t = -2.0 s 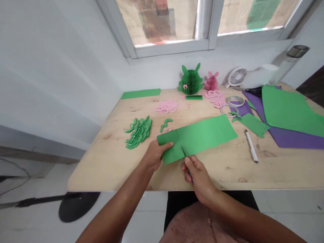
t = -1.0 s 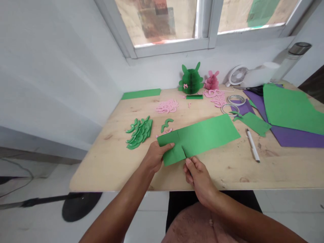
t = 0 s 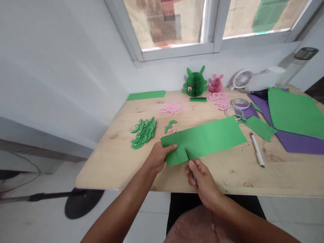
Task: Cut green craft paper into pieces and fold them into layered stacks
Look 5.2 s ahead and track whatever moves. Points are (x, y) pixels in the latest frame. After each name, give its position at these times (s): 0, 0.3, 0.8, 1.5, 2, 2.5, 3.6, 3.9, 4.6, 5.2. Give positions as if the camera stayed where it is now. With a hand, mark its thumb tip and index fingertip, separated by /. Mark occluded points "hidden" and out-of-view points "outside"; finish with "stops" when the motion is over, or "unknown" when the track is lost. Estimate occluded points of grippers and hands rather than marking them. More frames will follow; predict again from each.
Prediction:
small blue-handled snips: (192, 169) (192, 169) (191, 169) (191, 168) (191, 166) (190, 166) (189, 165) stops

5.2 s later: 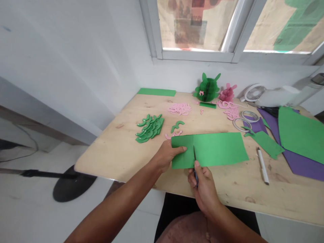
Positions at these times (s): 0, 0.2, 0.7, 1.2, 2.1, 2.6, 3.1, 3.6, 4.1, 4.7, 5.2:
long green paper strip: (210, 149) (209, 149) (209, 149) (207, 150) (207, 151) (208, 152) (209, 152) (208, 152) (207, 153) (207, 155) (209, 160)
small blue-handled snips: (195, 167) (195, 167) (195, 168) (195, 168) (194, 170) (195, 172) (196, 171) (196, 172) (195, 175) (213, 152) (190, 140)
left hand: (190, 149)/(189, 143) (190, 150)/(188, 143) (190, 150)/(189, 143) (190, 150)/(188, 144) (189, 150)/(187, 145) (190, 151)/(188, 146) (191, 153)/(190, 147) (190, 153)/(189, 148) (189, 153)/(187, 148) (191, 156)/(190, 148) (191, 158)/(190, 152)
right hand: (198, 161)/(195, 176) (196, 161)/(195, 175) (195, 161)/(196, 175) (196, 162)/(196, 174) (195, 162)/(193, 172) (196, 163)/(193, 173) (199, 162)/(197, 176) (199, 162)/(196, 177) (196, 165)/(194, 175) (205, 156)/(203, 153) (189, 144)/(188, 145)

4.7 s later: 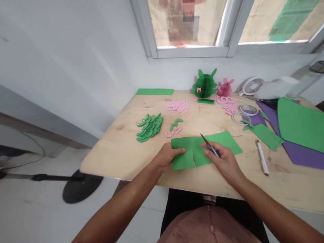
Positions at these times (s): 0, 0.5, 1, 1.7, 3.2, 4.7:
long green paper strip: (205, 149) (207, 154) (208, 155) (210, 154) (210, 154) (206, 151)
small blue-handled snips: (211, 146) (188, 136) (186, 138) hidden (186, 138) (200, 169)
left hand: (189, 151)/(189, 144) (189, 153)/(189, 148) (189, 153)/(188, 150) (183, 144)/(185, 146) (189, 149)/(186, 145) (186, 152)/(184, 149)
right hand: (203, 151)/(201, 148) (188, 140)/(186, 141) (187, 141)/(187, 144) unknown

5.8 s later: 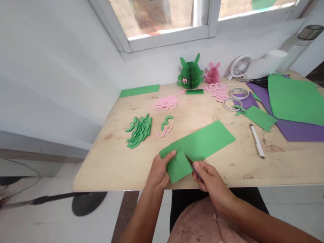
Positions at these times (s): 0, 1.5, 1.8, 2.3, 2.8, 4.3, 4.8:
long green paper strip: (198, 147) (202, 145) (201, 145) (201, 145) (201, 144) (204, 142) (204, 142)
small blue-handled snips: (194, 167) (193, 159) (193, 159) (193, 159) (193, 158) (194, 156) (193, 155)
left hand: (178, 152)/(177, 149) (183, 152)/(182, 150) (183, 152)/(182, 149) (182, 152)/(182, 150) (183, 151)/(183, 149) stops
right hand: (195, 161)/(195, 176) (194, 158)/(191, 168) (194, 158)/(192, 167) (193, 159)/(191, 167) (193, 157)/(190, 164) (194, 156)/(189, 158) (194, 156)/(189, 158)

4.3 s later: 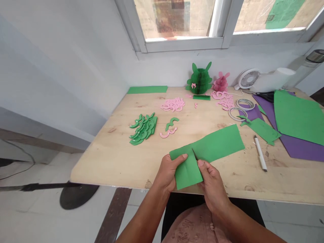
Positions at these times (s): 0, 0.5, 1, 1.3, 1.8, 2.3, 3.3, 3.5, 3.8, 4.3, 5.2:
long green paper strip: (209, 148) (210, 147) (210, 147) (211, 147) (211, 147) (214, 146) (218, 146) stops
small green paper piece: hidden hidden hidden hidden hidden hidden (188, 168) (188, 168) (186, 166) (185, 158) (211, 164)
small blue-handled snips: (197, 160) (197, 159) (197, 158) (197, 157) (197, 157) (198, 156) (198, 156) (198, 158) (206, 157) (232, 169) (260, 177)
left hand: (190, 155)/(189, 153) (190, 155)/(189, 153) (191, 155)/(189, 153) (191, 155)/(189, 153) (191, 154)/(190, 152) (193, 156)/(191, 153) (192, 156)/(191, 153) (191, 155)/(190, 153) (189, 154)/(187, 152) (186, 149)/(183, 146) (214, 154)/(208, 147)
right hand: (199, 161)/(192, 162) (199, 161)/(193, 162) (199, 160)/(192, 161) (200, 158)/(193, 159) (199, 158)/(193, 158) (200, 158)/(193, 158) (199, 158)/(194, 160) (200, 156)/(194, 160) (209, 159)/(204, 161) (232, 174)/(230, 165) (225, 165)/(220, 168)

